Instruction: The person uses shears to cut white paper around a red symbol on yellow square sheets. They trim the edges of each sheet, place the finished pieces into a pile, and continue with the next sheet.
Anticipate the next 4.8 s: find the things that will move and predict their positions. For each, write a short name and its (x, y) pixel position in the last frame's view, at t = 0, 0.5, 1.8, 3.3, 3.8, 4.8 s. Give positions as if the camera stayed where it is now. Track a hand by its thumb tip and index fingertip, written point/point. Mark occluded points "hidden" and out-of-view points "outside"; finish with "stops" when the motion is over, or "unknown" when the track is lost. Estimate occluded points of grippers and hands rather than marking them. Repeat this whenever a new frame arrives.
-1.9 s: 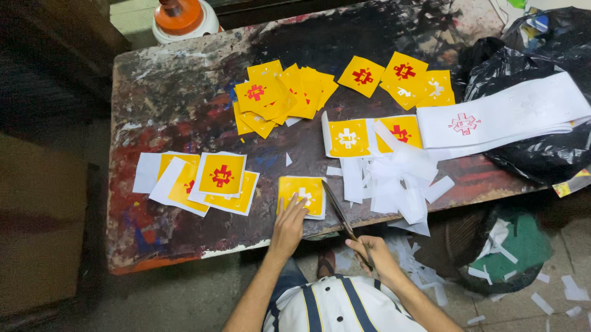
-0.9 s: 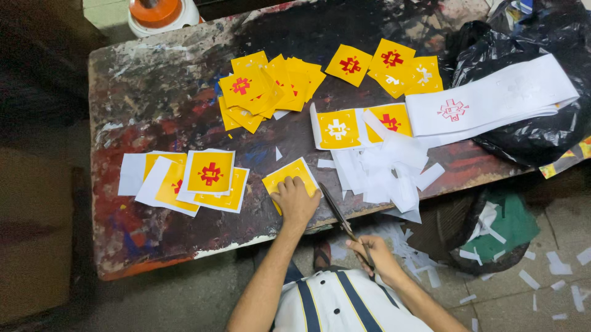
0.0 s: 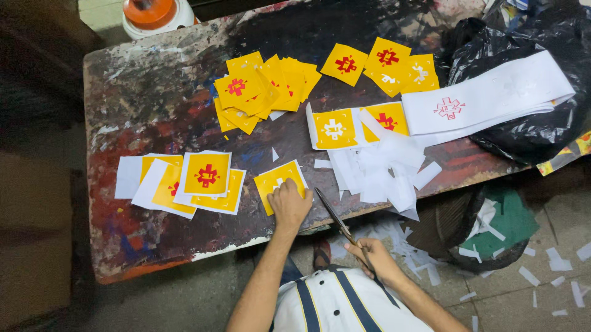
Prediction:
large metal shears: (344, 230) (344, 230) (318, 225) (307, 206) (307, 204) (342, 216)
left hand: (305, 190)/(293, 188) (300, 187)/(290, 182) (288, 179)/(286, 177) (288, 180)/(286, 174) (289, 181)/(287, 177) (300, 190)/(293, 180)
right hand: (346, 245)/(359, 258) (347, 246)/(360, 259) (318, 233)/(329, 250) (305, 213)/(319, 230) (305, 215)/(317, 230) (345, 230)/(355, 247)

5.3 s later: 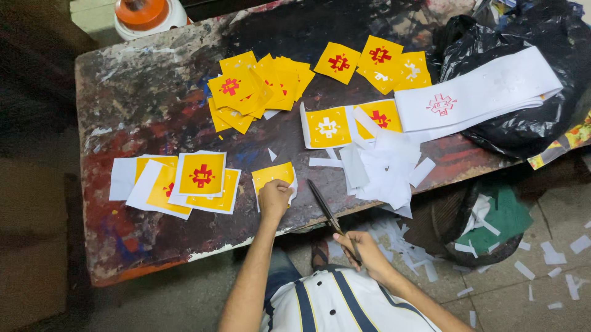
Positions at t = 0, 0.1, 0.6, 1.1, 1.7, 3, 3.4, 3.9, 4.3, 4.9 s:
left hand: (292, 190)/(287, 187) (294, 190)/(287, 186) (288, 186)/(288, 187) (296, 207)/(290, 191) (299, 204)/(292, 198) (299, 184)/(295, 181) (298, 185)/(294, 179) (297, 186)/(294, 178) (297, 187)/(293, 178) (296, 189)/(290, 175)
right hand: (336, 235)/(347, 250) (335, 235)/(346, 250) (336, 235)/(347, 250) (335, 235)/(345, 249) (336, 236)/(347, 250) (335, 243)/(349, 258) (330, 236)/(346, 251) (326, 235)/(345, 247) (323, 227)/(344, 240) (321, 229)/(342, 241)

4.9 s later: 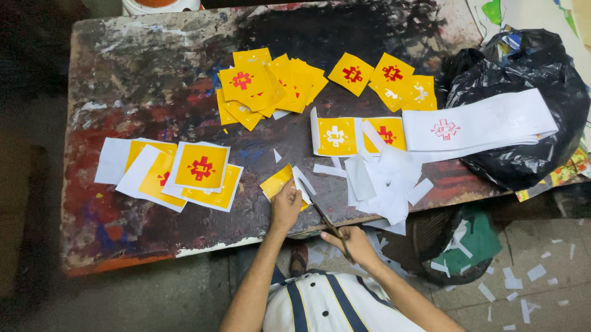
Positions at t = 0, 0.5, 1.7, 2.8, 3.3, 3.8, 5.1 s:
large metal shears: (327, 220) (317, 210) (344, 222) (335, 229) (324, 234) (327, 236) (329, 235)
yellow square sheet with white symbol: (284, 188) (283, 188) (286, 188) (272, 199) (272, 198) (271, 201) (263, 202)
left hand: (299, 192)/(294, 177) (298, 192)/(293, 178) (272, 207)/(275, 189) (293, 213)/(289, 207) (287, 210)/(283, 210) (298, 215)/(287, 204) (290, 204)/(280, 203)
right hand: (323, 235)/(342, 249) (316, 218)/(334, 236) (347, 237)/(358, 253) (340, 246)/(352, 262) (326, 252)/(343, 266) (331, 252)/(347, 265) (333, 251)/(348, 265)

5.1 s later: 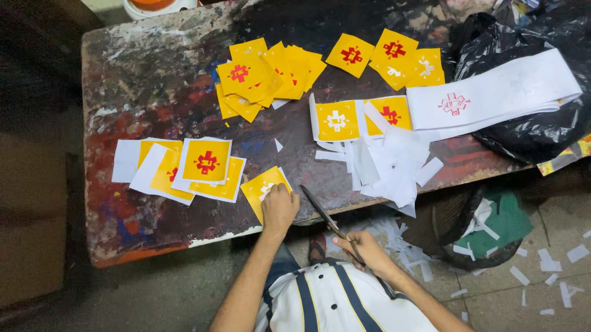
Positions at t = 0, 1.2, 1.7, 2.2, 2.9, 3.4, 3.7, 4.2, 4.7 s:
large metal shears: (331, 223) (329, 221) (330, 225) (325, 223) (319, 216) (318, 214) (312, 208) (313, 208) (308, 203)
left hand: (293, 194)/(284, 193) (283, 189)/(278, 193) (291, 183)/(289, 182) stops
right hand: (334, 239)/(350, 252) (334, 237)/(350, 250) (334, 240)/(350, 256) (324, 240)/(342, 252) (318, 228)/(338, 240) (316, 231)/(339, 242) (309, 222)/(331, 235) (312, 221)/(335, 232) (306, 213)/(324, 227)

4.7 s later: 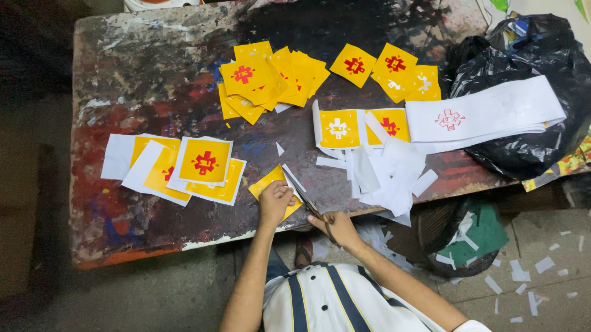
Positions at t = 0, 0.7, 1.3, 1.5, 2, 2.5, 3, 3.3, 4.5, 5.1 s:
large metal shears: (312, 207) (352, 199) (376, 213) (370, 216) (342, 218) (359, 200) (352, 217) (366, 215) (355, 227) (355, 228)
yellow square sheet with white symbol: (275, 192) (270, 185) (255, 79) (252, 82) stops
yellow square sheet with red symbol: (205, 162) (205, 162) (205, 162) (205, 162) (210, 168) (213, 166) (254, 166) (275, 187) (289, 184) (290, 186)
left hand: (291, 189)/(289, 185) (267, 182)/(268, 179) (256, 90)/(254, 83) (267, 120)/(255, 100) (214, 184)/(200, 175) (222, 185)/(197, 167) (240, 169)/(235, 165) (268, 172)/(273, 172) (306, 180)/(298, 175) (305, 178)/(300, 176)
right hand: (310, 218)/(327, 232) (353, 215)/(363, 230) (375, 230)/(383, 245) (370, 233)/(379, 249) (344, 233)/(356, 246) (357, 209)/(361, 225) (358, 233)/(368, 248) (369, 230)/(379, 244) (359, 244)/(367, 259) (358, 245)/(366, 261)

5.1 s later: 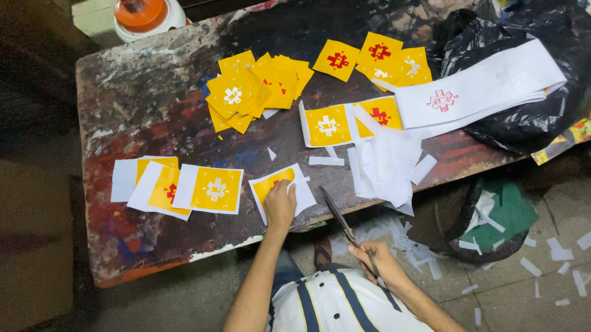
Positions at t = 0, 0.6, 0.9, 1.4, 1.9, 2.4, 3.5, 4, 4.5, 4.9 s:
large metal shears: (347, 231) (340, 235) (339, 232) (325, 217) (324, 217) (324, 218) (320, 208) (317, 200) (339, 199) (331, 220)
yellow square sheet with red symbol: (282, 194) (292, 188) (295, 188) (295, 187) (296, 187) (296, 189) (296, 188) (295, 188) (274, 198) (272, 201)
left hand: (293, 185)/(288, 183) (296, 175)/(294, 176) (297, 174)/(296, 173) (297, 175)/(297, 173) (297, 175)/(297, 173) (298, 176)/(297, 174) (299, 177)/(299, 174) (299, 177)/(299, 174) (289, 197)/(287, 196) (294, 187)/(282, 187)
right hand: (351, 247)/(361, 263) (345, 250)/(355, 267) (340, 245)/(350, 264) (322, 229)/(335, 244) (323, 230)/(338, 248) (322, 231)/(336, 249) (316, 217)/(331, 233) (314, 205)/(327, 224) (341, 212)/(350, 232) (335, 233)/(347, 251)

